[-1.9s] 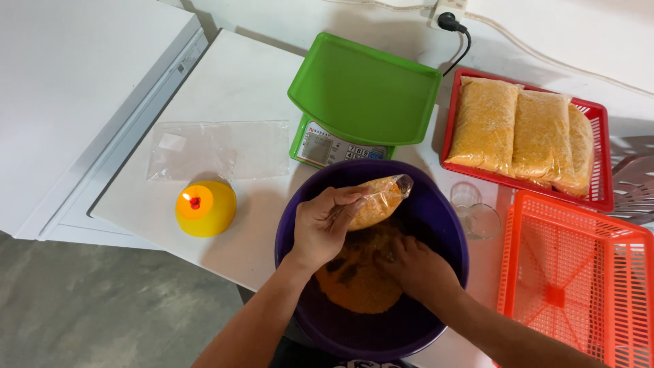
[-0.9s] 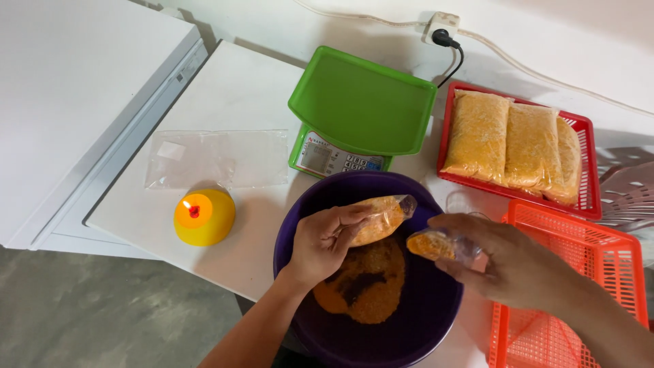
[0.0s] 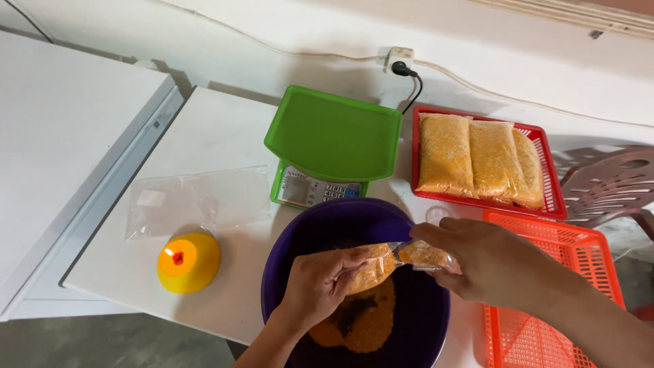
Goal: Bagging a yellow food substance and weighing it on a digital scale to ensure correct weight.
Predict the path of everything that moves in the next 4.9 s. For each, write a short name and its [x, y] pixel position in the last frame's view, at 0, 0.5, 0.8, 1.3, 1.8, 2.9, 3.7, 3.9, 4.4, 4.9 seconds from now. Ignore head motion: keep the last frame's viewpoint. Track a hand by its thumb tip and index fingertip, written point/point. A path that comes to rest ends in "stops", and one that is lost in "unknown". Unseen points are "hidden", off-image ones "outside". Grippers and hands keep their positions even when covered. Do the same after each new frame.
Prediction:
clear plastic bag of yellow crumbs: [370, 268] [364, 264] [365, 259] [367, 261] [365, 262] [354, 254] [339, 229] [346, 228] [345, 240] [358, 259]
small clear scooping glass: [427, 256] [409, 258] [403, 255] [405, 260] [406, 267] [411, 263] [375, 297] [341, 302] [350, 301] [423, 279]
left hand: [364, 266]/[360, 259] [354, 268]/[350, 263] [355, 260]/[352, 256] [359, 261]/[356, 255] [357, 263]/[352, 257] [340, 246]/[339, 243] [322, 224]/[320, 220] [330, 227]/[329, 223] [331, 236]/[329, 235] [347, 260]/[344, 254]
right hand: [437, 279]/[410, 225] [420, 274]/[401, 233] [413, 276]/[403, 238] [416, 280]/[404, 236] [418, 280]/[406, 240] [392, 286]/[411, 234] [380, 301]/[375, 288] [349, 296]/[343, 273] [354, 324]/[343, 279] [404, 292]/[415, 254]

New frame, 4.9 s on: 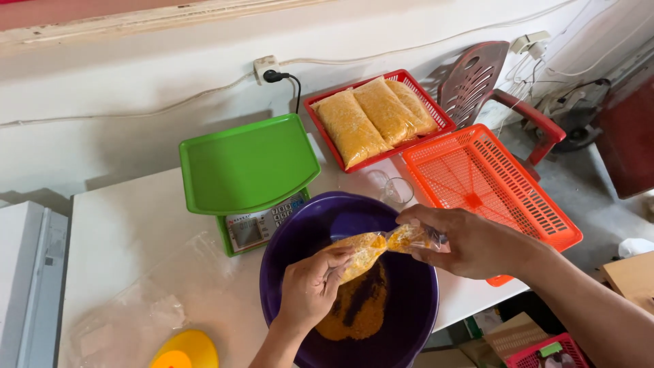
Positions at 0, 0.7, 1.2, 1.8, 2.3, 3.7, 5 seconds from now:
small clear scooping glass: [416, 238] [405, 240] [397, 238] [393, 239] [397, 239] [394, 282] [394, 282]
left hand: [348, 263]/[343, 259] [351, 260]/[346, 259] [346, 259]/[341, 257] [346, 259]/[340, 256] [346, 259]/[341, 257] [326, 248]/[326, 249] [339, 250]/[330, 246]
right hand: [409, 258]/[397, 222] [418, 255]/[386, 217] [411, 250]/[382, 220] [404, 257]/[375, 215] [408, 255]/[378, 217] [356, 288]/[345, 249] [361, 275]/[336, 243]

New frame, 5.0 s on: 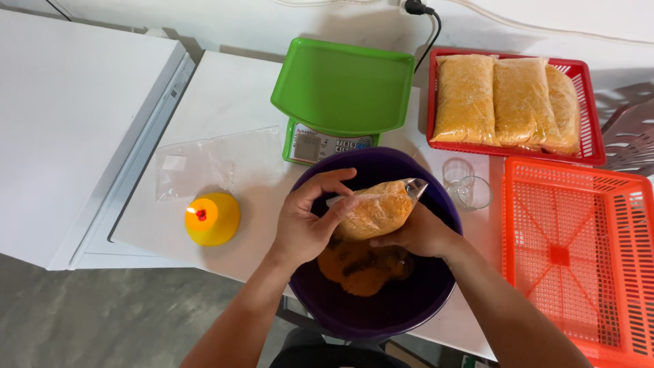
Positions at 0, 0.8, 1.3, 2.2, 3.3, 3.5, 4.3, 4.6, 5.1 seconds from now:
clear plastic bag of yellow crumbs: [376, 210] [366, 191] [383, 162] [381, 91] [368, 59] [368, 65] [364, 65] [364, 66] [380, 76]
left hand: [353, 203]/[349, 195] [381, 215]/[358, 169] [386, 221]/[377, 169] [350, 157]/[335, 85] [372, 78]/[352, 44] [370, 81]/[354, 44] [365, 89]/[354, 46] [366, 89]/[354, 47] [372, 92]/[369, 50]
right hand: [373, 244]/[370, 204] [385, 248]/[376, 204] [394, 208]/[388, 164] [375, 133]/[380, 100] [357, 109]/[360, 87] [362, 109]/[369, 89] [357, 105]/[366, 80] [359, 108]/[368, 83] [366, 141]/[369, 120]

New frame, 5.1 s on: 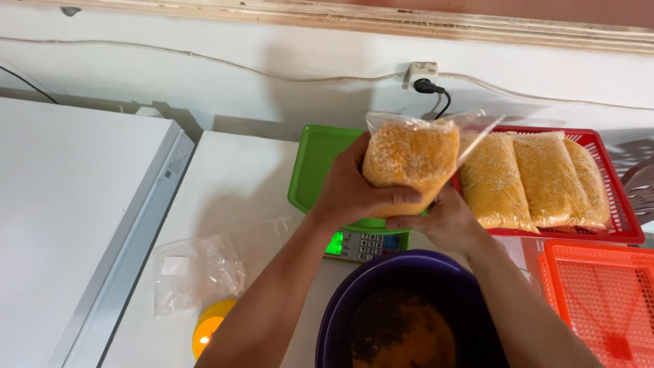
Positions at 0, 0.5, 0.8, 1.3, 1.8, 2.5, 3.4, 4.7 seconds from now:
clear plastic bag of yellow crumbs: [411, 162] [440, 237] [441, 257] [383, 264] [395, 266] [420, 277] [423, 272] [406, 271]
small clear scooping glass: outside outside outside [446, 364] [476, 338] [453, 334] [423, 338] [441, 302]
purple plastic basin: [407, 331] [407, 331] [407, 331] [407, 331] [407, 331] [417, 300] [426, 307] [425, 313]
left hand: [416, 194]/[402, 141] [467, 281]/[435, 206] [476, 319]/[445, 234] [404, 287]/[377, 250] [419, 292]/[388, 251] [442, 312]/[407, 275] [448, 307]/[414, 265] [425, 303]/[390, 267]
right hand: [394, 224]/[393, 199] [449, 299]/[443, 254] [451, 314]/[445, 257] [435, 351]/[448, 338] [459, 339]/[464, 300] [440, 336]/[441, 302] [416, 333]/[403, 312] [445, 306]/[425, 287]

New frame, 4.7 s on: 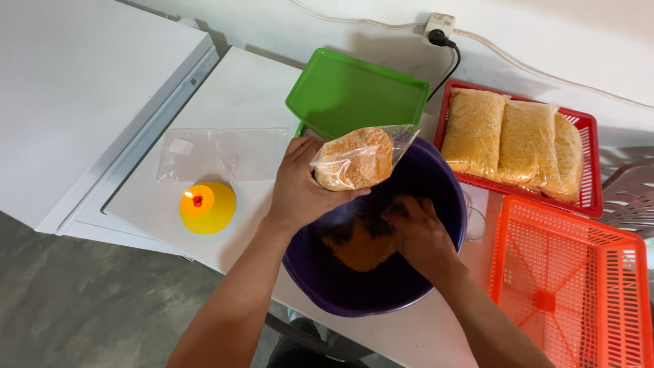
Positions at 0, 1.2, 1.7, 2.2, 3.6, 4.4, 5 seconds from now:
clear plastic bag of yellow crumbs: [356, 159] [373, 162] [376, 163] [379, 158] [327, 190] [333, 178] [340, 191]
small clear scooping glass: [390, 224] [377, 230] [382, 232] [342, 260] [363, 230] [356, 221] [380, 217]
purple plastic basin: [373, 225] [360, 223] [361, 226] [363, 227] [343, 236] stops
left hand: [366, 191]/[343, 151] [371, 194]/[352, 151] [378, 198]/[355, 150] [379, 190]/[356, 144] [318, 167]/[314, 165] [323, 182]/[318, 170] [340, 218]/[332, 173]
right hand: [397, 236]/[384, 216] [386, 244]/[373, 220] [395, 239]/[380, 229] [350, 278]/[329, 238] [373, 251]/[364, 223] [368, 242]/[361, 213] [388, 239]/[386, 206]

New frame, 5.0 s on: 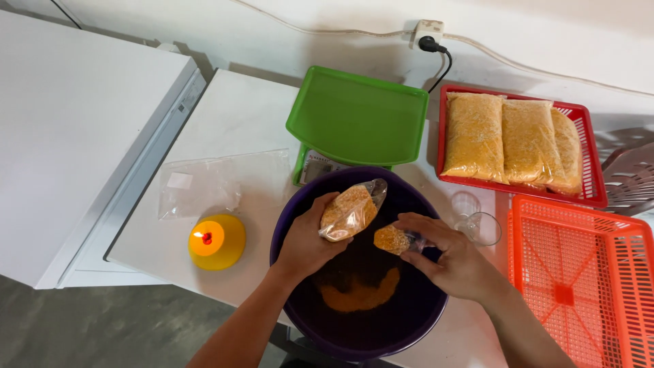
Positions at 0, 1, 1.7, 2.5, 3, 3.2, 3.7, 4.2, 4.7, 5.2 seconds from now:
clear plastic bag of yellow crumbs: [349, 212] [366, 223] [368, 228] [369, 228] [367, 228] stops
small clear scooping glass: [400, 241] [430, 203] [427, 209] [419, 206] [415, 205] [414, 203] [412, 201] [407, 200] [404, 197] [400, 197]
left hand: [353, 239]/[338, 193] [353, 256]/[348, 201] [356, 258]/[348, 203] [358, 257]/[347, 202] [357, 258]/[346, 203] [357, 258]/[346, 202] [360, 256]/[344, 201] [359, 257]/[342, 200] stops
right hand: [405, 257]/[399, 223] [430, 219]/[432, 188] [426, 223]/[423, 190] [409, 218]/[410, 187] [407, 216]/[405, 188] [413, 215]/[406, 184] [409, 216]/[403, 182] [407, 217]/[398, 183] [410, 214]/[395, 180] [410, 215]/[392, 180]

